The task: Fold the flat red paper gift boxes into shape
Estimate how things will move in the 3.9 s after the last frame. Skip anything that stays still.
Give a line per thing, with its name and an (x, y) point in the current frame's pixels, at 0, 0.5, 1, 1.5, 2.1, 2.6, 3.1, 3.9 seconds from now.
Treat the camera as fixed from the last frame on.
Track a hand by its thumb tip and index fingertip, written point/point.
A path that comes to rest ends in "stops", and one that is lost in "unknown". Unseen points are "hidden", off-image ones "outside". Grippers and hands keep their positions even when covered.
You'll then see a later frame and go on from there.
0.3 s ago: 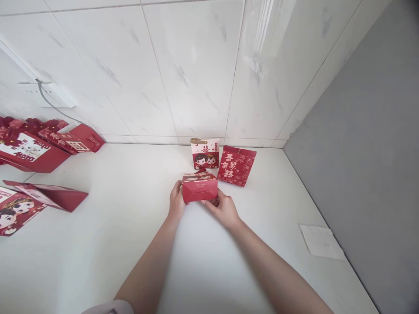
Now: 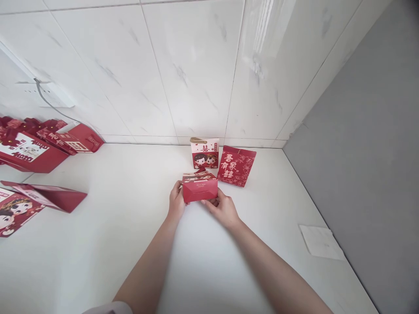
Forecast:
red and white cartoon couple gift box with red strap: (200, 188) (199, 187) (204, 183) (204, 182) (203, 180) (194, 178) (197, 182) (195, 194)
left hand: (188, 186)/(188, 188) (188, 185)/(190, 184) (192, 192)/(194, 181) (192, 185)/(192, 187) (210, 202)/(188, 173) (195, 190)/(176, 173) (181, 187)/(183, 173) (197, 203)/(192, 191)
right hand: (204, 200)/(207, 193) (205, 199)/(207, 189) (212, 195)/(215, 180) (216, 188)/(214, 184) (214, 189)/(214, 182) (212, 192)/(211, 179) (213, 192)/(206, 191) (217, 195)/(211, 188)

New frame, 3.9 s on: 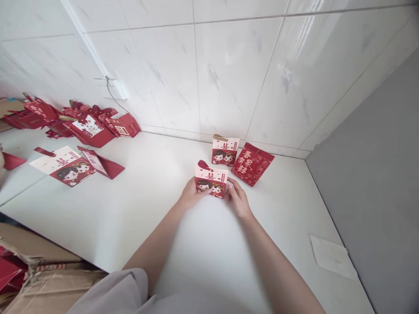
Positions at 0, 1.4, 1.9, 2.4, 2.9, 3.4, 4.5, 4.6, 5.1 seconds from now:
red floral gift box with gold characters: (252, 164) (252, 164) (252, 164) (252, 164) (252, 164) (225, 176) (232, 172) (234, 172) (232, 170)
right hand: (230, 184)/(225, 179) (203, 218)/(198, 213) (203, 218)/(198, 213) (201, 213)/(198, 209) (256, 177)/(280, 171) (242, 178)/(236, 175) (246, 176)/(242, 181) (249, 176)/(243, 181) (244, 177)/(240, 175)

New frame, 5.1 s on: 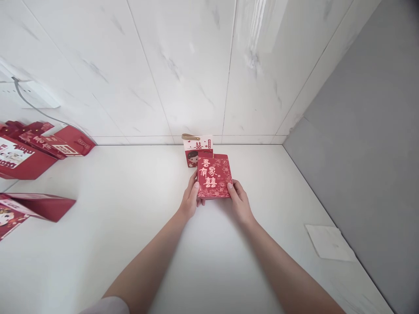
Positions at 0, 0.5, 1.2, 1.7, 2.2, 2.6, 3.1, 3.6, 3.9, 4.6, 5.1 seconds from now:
red floral gift box with gold characters: (214, 176) (214, 178) (216, 182) (215, 182) (219, 183) stops
left hand: (199, 182)/(200, 170) (193, 181)/(195, 168) (211, 191)/(195, 168) (198, 184)/(198, 169) (199, 183)/(202, 171) (201, 184)/(202, 171) (201, 184)/(201, 171) (202, 186)/(201, 171) (200, 183)/(199, 170) (202, 183)/(206, 175) (203, 187)/(207, 177)
right hand: (229, 184)/(224, 181) (213, 196)/(218, 183) (218, 190)/(220, 192) (215, 193)/(219, 185) (213, 194)/(228, 182) (213, 193)/(228, 185) (214, 192)/(228, 183) (215, 191)/(228, 184) (215, 192)/(226, 182) (222, 190)/(234, 180) (216, 196)/(233, 180)

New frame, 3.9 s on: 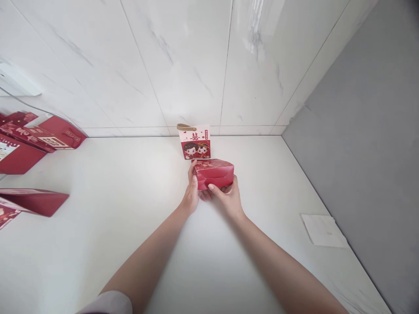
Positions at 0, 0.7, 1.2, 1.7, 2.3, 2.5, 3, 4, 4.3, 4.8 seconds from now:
left hand: (196, 176)/(195, 162) (198, 176)/(203, 168) (200, 180)/(204, 170) (202, 183)/(205, 169) (214, 193)/(198, 161) (212, 189)/(197, 161) (210, 190)/(198, 161) (196, 173)/(198, 165) (198, 175)/(198, 166) (213, 193)/(210, 179)
right hand: (211, 184)/(223, 174) (219, 183)/(231, 172) (213, 189)/(231, 172) (213, 187)/(231, 173) (235, 176)/(228, 178) (235, 175)/(227, 177) (242, 175)/(226, 177) (231, 173)/(228, 165) (228, 175)/(225, 163) (212, 188)/(207, 175)

